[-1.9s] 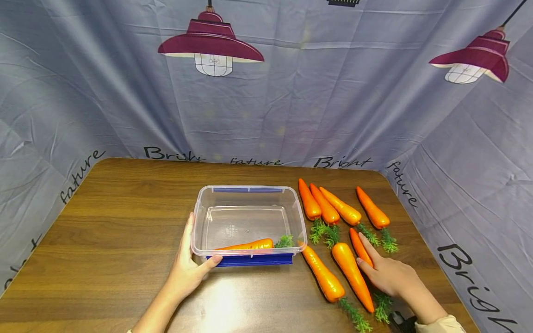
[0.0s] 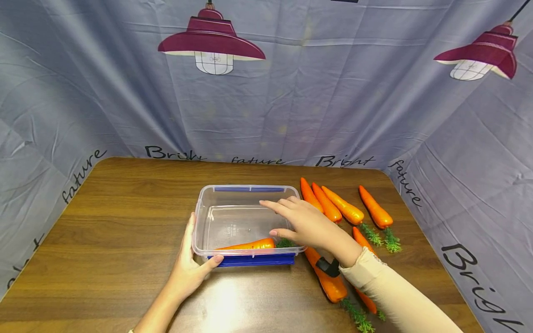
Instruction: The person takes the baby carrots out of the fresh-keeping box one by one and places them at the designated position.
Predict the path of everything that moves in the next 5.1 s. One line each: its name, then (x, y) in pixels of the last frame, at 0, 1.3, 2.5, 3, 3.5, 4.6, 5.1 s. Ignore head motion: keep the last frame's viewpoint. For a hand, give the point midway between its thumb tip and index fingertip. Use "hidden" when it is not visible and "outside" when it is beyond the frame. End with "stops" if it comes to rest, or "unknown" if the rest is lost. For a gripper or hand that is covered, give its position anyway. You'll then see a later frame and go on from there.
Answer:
orange carrot with green leaves: (253, 245) (253, 245) (251, 237) (251, 237) (254, 230) (321, 220) (382, 247)
right hand: (270, 220) (250, 240) (252, 240) (252, 240) (253, 232) (319, 217) (376, 242)

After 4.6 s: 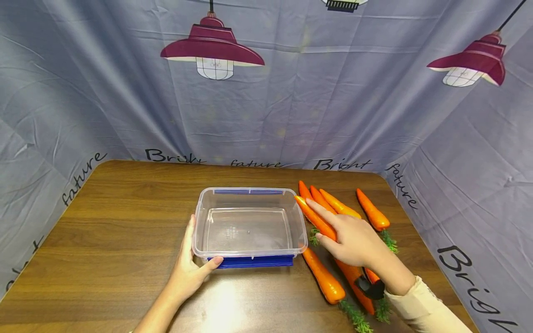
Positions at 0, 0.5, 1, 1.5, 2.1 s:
orange carrot with green leaves: (319, 221) (379, 248) (393, 259) (386, 258) (381, 259)
right hand: (317, 219) (373, 243) (389, 254) (382, 250) (379, 248)

